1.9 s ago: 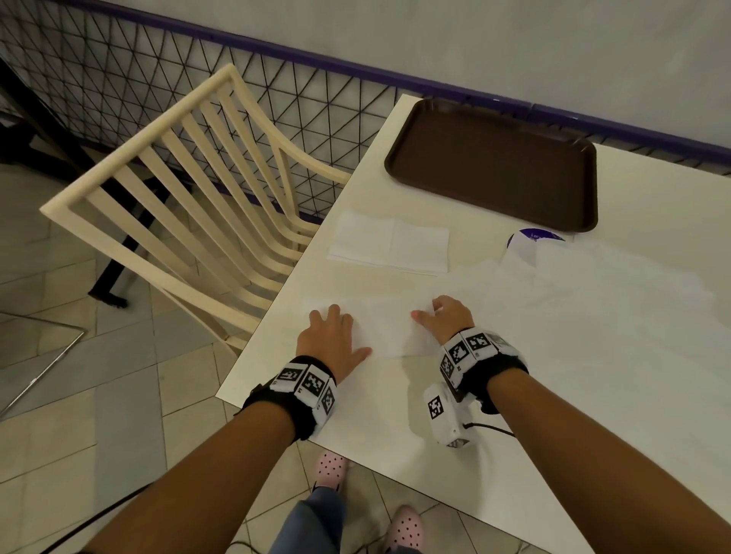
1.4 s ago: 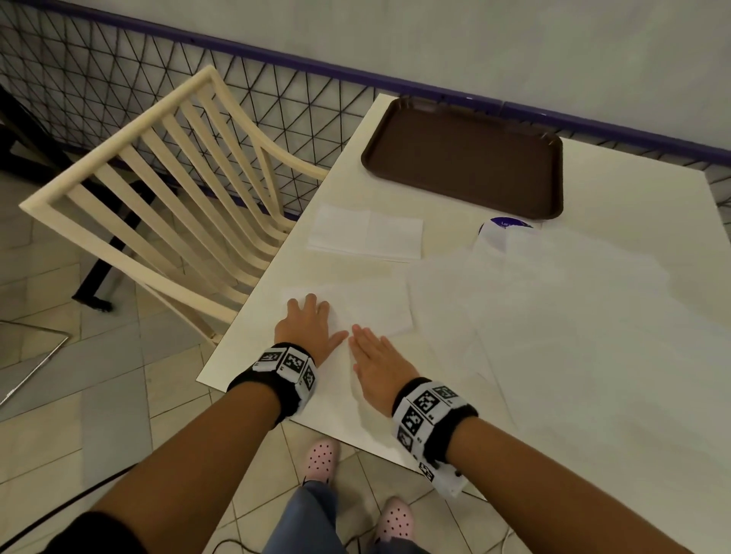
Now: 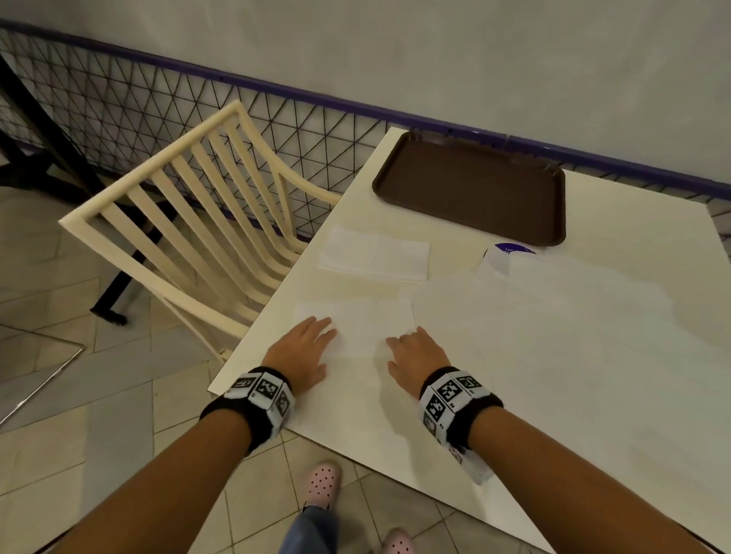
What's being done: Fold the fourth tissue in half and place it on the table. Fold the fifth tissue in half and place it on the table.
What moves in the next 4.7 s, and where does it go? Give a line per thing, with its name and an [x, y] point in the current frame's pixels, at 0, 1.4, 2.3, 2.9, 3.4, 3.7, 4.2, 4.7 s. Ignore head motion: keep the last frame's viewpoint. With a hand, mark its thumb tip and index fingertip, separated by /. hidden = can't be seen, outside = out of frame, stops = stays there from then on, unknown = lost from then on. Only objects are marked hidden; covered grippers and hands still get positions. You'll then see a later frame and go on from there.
white paper tissue: [355, 327] [374, 248] stops
white paper tissue: hidden hidden hidden [566, 337] [563, 320] [560, 297] [394, 323] [369, 328]
left hand: [327, 363]/[335, 322] [309, 291]/[332, 268] [427, 307]/[445, 291] [505, 347]/[529, 332] [517, 349]/[537, 330] [520, 302]/[523, 293] [356, 357]/[350, 348] [331, 323]/[321, 330]
right hand: [392, 354]/[390, 338] [414, 273]/[401, 246] [490, 362]/[517, 339] [519, 377]/[519, 367] [544, 371]/[539, 356] [555, 337]/[553, 318] [431, 371]/[431, 364] [412, 330]/[419, 340]

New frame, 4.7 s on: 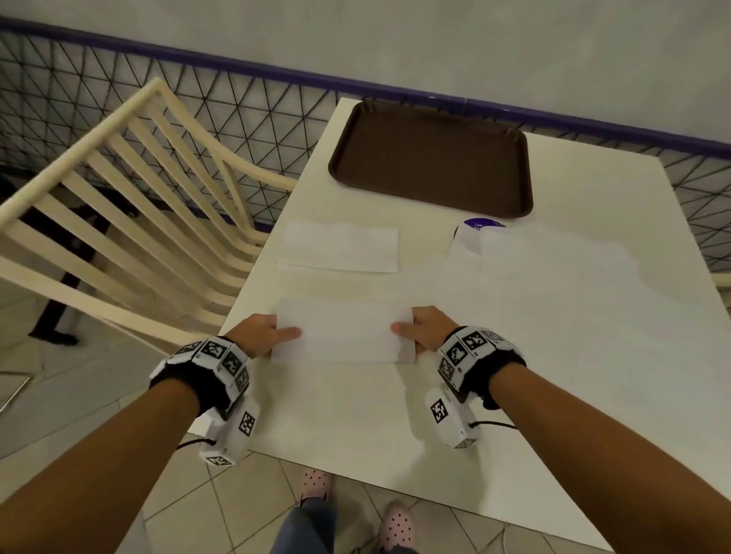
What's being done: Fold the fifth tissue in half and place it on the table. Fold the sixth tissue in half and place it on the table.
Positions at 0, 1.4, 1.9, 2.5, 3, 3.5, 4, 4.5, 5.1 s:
white paper tissue: [344, 331] [344, 325] [345, 325] [345, 325] [345, 325] [344, 323] [343, 217] [339, 243] [338, 247]
left hand: [302, 331]/[291, 340] [349, 342]/[317, 318] [352, 345]/[318, 312] [354, 365]/[357, 343] [309, 361]/[302, 326] [323, 344]/[328, 323] [291, 195]/[318, 176] [287, 247]/[318, 228] [338, 267]/[338, 259]
right hand: [389, 326]/[398, 335] [387, 305]/[403, 292] [373, 373]/[374, 340] [395, 370]/[389, 339] [388, 362]/[390, 355] [365, 356]/[373, 336] [404, 202]/[387, 198] [387, 265]/[368, 241] [424, 292]/[430, 267]

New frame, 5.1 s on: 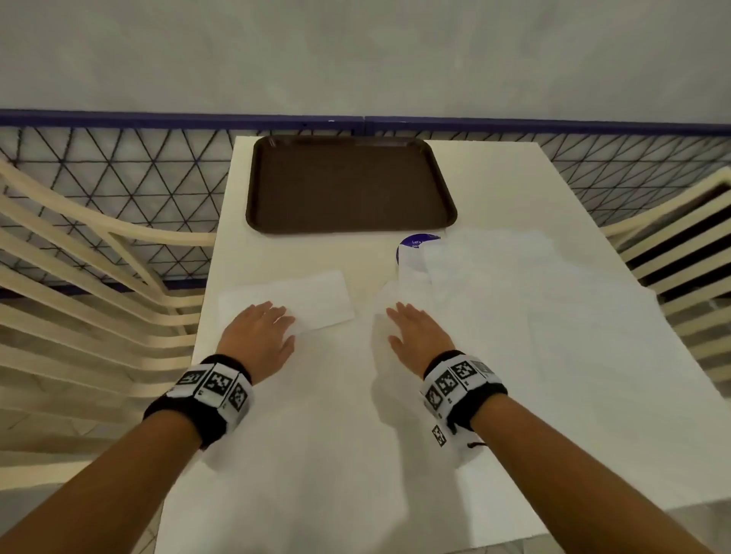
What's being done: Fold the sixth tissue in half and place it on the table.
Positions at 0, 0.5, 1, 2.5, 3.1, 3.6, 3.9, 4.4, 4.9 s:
white paper tissue: hidden [484, 338] [494, 344] [339, 385] [333, 382] [340, 379] stops
left hand: [294, 333]/[289, 321] [433, 356]/[443, 335] [436, 340]/[450, 335] [279, 389]/[273, 407] [282, 387]/[264, 394] [349, 394]/[326, 361] [354, 397]/[325, 359] [357, 399]/[329, 360] [379, 430]/[367, 394]
right hand: [391, 331]/[387, 302] [484, 397]/[483, 384] [485, 399]/[485, 393] [377, 367]/[390, 370] [377, 363]/[391, 376] [376, 362]/[388, 368] [384, 359]/[387, 326] [406, 416]/[394, 379] [415, 415]/[396, 378]

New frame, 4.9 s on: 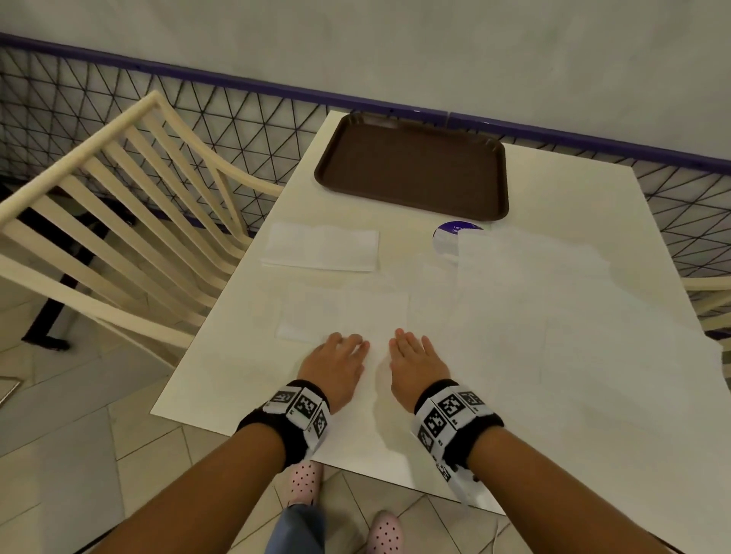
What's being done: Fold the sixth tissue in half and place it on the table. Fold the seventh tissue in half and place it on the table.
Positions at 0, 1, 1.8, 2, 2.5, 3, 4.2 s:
white paper tissue: [344, 316] [347, 311] [317, 213] [319, 245] stops
white paper tissue: hidden hidden hidden hidden hidden [449, 312] [458, 293]
left hand: [362, 364]/[363, 334] [320, 323]/[341, 306] [272, 220]/[304, 204] [268, 252]/[301, 235] [284, 266]/[296, 245] [385, 320]/[378, 326] [434, 314]/[412, 326]
right hand: [397, 363]/[393, 331] [373, 339]/[384, 316] [372, 233]/[350, 201] [367, 265]/[349, 236] [350, 272]/[350, 252] [484, 372]/[501, 346] [479, 343]/[465, 310]

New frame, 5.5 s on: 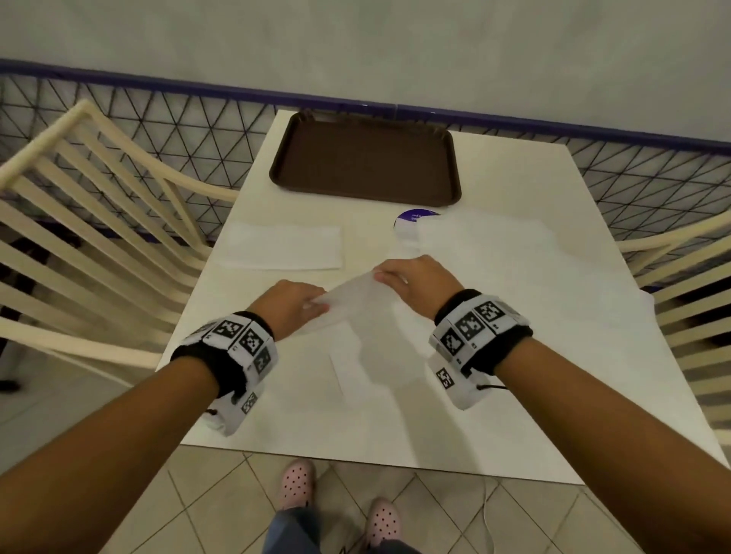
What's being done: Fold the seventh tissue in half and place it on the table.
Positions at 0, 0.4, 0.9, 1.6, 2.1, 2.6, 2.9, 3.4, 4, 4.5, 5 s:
white paper tissue: [352, 295] [271, 292] [269, 333] [269, 313] [270, 314] [271, 312] stops
left hand: [328, 305]/[328, 298] [227, 346]/[257, 324] [234, 342]/[226, 347] [234, 312]/[220, 330] [234, 313]/[211, 324] [273, 319]/[256, 304] [275, 321]/[254, 299] [265, 328]/[253, 299] [272, 373]/[264, 362] [253, 362]/[240, 321] [259, 327]/[273, 302]
right hand: [375, 272]/[371, 275] [317, 308]/[318, 309] [307, 328]/[311, 326] [303, 293]/[322, 295] [303, 293]/[319, 294] [303, 293]/[320, 293] [297, 347]/[302, 311] [308, 352]/[298, 323] [306, 351]/[297, 323] [303, 338]/[301, 335] [309, 374]/[303, 349]

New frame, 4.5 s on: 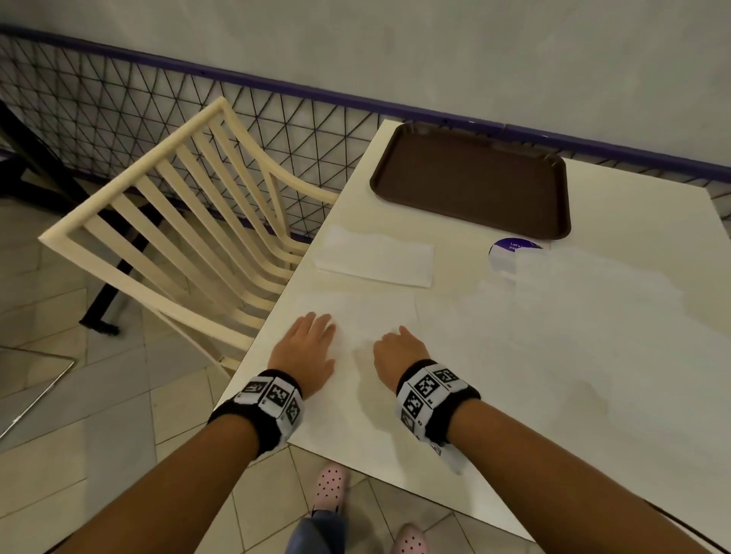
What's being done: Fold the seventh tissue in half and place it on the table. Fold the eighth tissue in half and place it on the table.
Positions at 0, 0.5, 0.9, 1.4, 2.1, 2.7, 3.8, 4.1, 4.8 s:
white paper tissue: [354, 319] [357, 316] [377, 265] [387, 214] [374, 256] stops
white paper tissue: hidden hidden hidden hidden hidden [469, 368] [387, 358] [385, 345] [377, 334]
left hand: [334, 366]/[326, 323] [344, 333]/[358, 310] [356, 259]/[371, 249] [338, 213]/[372, 203] [302, 301]/[339, 285] [412, 399]/[441, 368] [360, 354]/[359, 361] [345, 336]/[338, 340] [336, 323]/[323, 340]
right hand: [385, 353]/[381, 349] [385, 391]/[382, 364] [399, 281]/[397, 274] [440, 228]/[415, 209] [420, 280]/[397, 258] [503, 352]/[492, 335] [429, 376]/[433, 379] [433, 362]/[435, 357] [423, 332]/[431, 343]

